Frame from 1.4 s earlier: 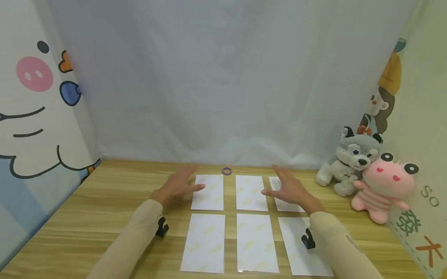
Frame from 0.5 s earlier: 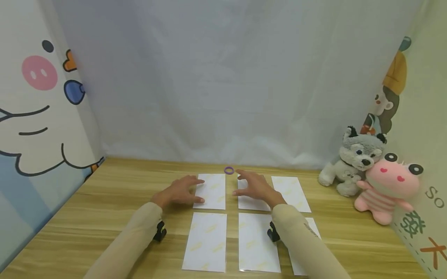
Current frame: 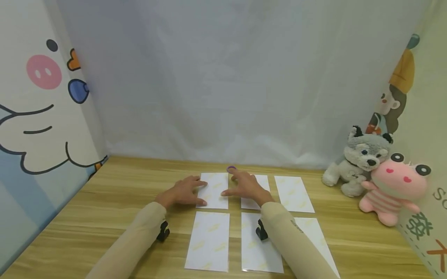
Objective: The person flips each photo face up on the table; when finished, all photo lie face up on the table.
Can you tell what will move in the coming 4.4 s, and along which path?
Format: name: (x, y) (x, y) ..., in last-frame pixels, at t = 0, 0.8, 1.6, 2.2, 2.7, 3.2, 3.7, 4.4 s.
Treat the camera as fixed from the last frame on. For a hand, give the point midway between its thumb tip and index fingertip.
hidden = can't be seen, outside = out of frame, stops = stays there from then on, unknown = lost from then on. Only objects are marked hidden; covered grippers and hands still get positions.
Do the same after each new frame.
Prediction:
potted plant photo: (213, 191) (213, 191) (213, 189) (213, 188) (213, 188) (216, 184) (219, 179) (220, 178)
left hand: (205, 189) (205, 190) (205, 191) (205, 191) (205, 190) (209, 187) (221, 186) (225, 187)
right hand: (222, 179) (219, 179) (216, 174) (219, 174) (219, 175) (223, 170) (226, 165) (228, 163)

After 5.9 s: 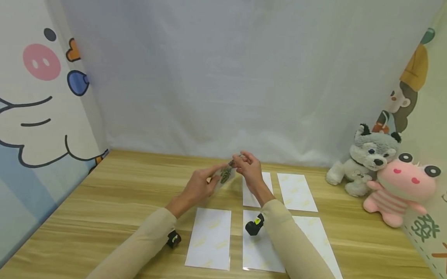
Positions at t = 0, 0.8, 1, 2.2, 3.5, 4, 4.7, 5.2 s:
potted plant photo: (225, 174) (222, 171) (220, 169) (219, 171) (224, 179) (220, 169) (218, 178) (216, 184)
left hand: (221, 169) (210, 162) (207, 159) (204, 159) (215, 164) (209, 158) (207, 167) (207, 172)
right hand: (234, 152) (232, 157) (232, 159) (233, 162) (233, 160) (232, 161) (230, 172) (228, 178)

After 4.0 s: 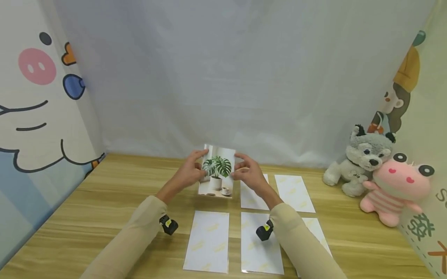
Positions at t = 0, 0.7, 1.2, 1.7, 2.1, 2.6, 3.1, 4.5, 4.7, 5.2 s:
potted plant photo: (217, 171) (215, 180) (214, 186) (214, 188) (214, 190) (215, 190) (213, 184) stops
left hand: (206, 160) (205, 169) (204, 175) (208, 179) (208, 180) (208, 182) (210, 183) (245, 196) stops
right hand: (229, 163) (228, 174) (225, 180) (226, 183) (226, 184) (227, 187) (242, 175) (256, 174) (255, 173) (260, 164)

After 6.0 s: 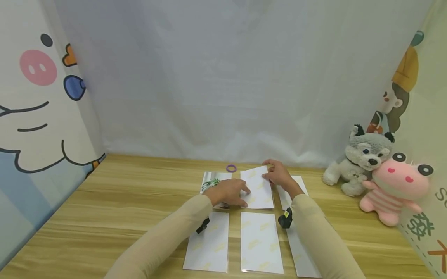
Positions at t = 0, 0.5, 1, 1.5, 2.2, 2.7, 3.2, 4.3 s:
woman portrait photo: (257, 188) (257, 180) (257, 173) (255, 169) (253, 171) (254, 172) (253, 173) (250, 168)
left hand: (245, 195) (250, 188) (256, 185) (257, 184) (252, 169) (248, 165) (245, 164) (240, 158)
right hand: (257, 168) (261, 159) (263, 156) (262, 154) (263, 150) (261, 149) (259, 150) (260, 158)

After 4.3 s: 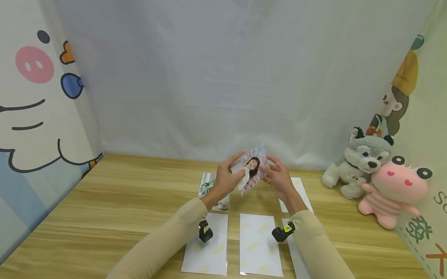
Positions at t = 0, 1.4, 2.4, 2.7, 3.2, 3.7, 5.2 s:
woman portrait photo: (250, 170) (253, 178) (251, 181) (252, 180) (257, 181) (257, 185) (255, 191)
left hand: (240, 159) (241, 157) (239, 163) (239, 163) (242, 171) (242, 180) (241, 189)
right hand: (259, 159) (260, 162) (259, 165) (259, 171) (265, 170) (263, 174) (259, 184)

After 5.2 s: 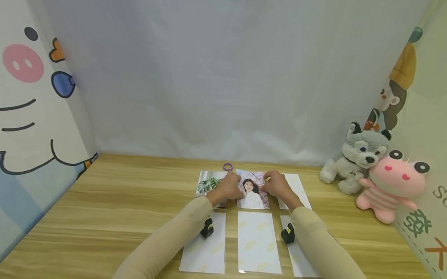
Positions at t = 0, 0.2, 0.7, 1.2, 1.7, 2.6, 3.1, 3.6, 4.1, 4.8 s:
left hand: (238, 187) (238, 189) (238, 190) (247, 181) (261, 184) (278, 197) (278, 197) (278, 197) (278, 198) (280, 191)
right hand: (257, 181) (257, 182) (258, 180) (274, 172) (284, 170) (285, 172) (284, 172) (287, 166) (288, 170) (292, 161)

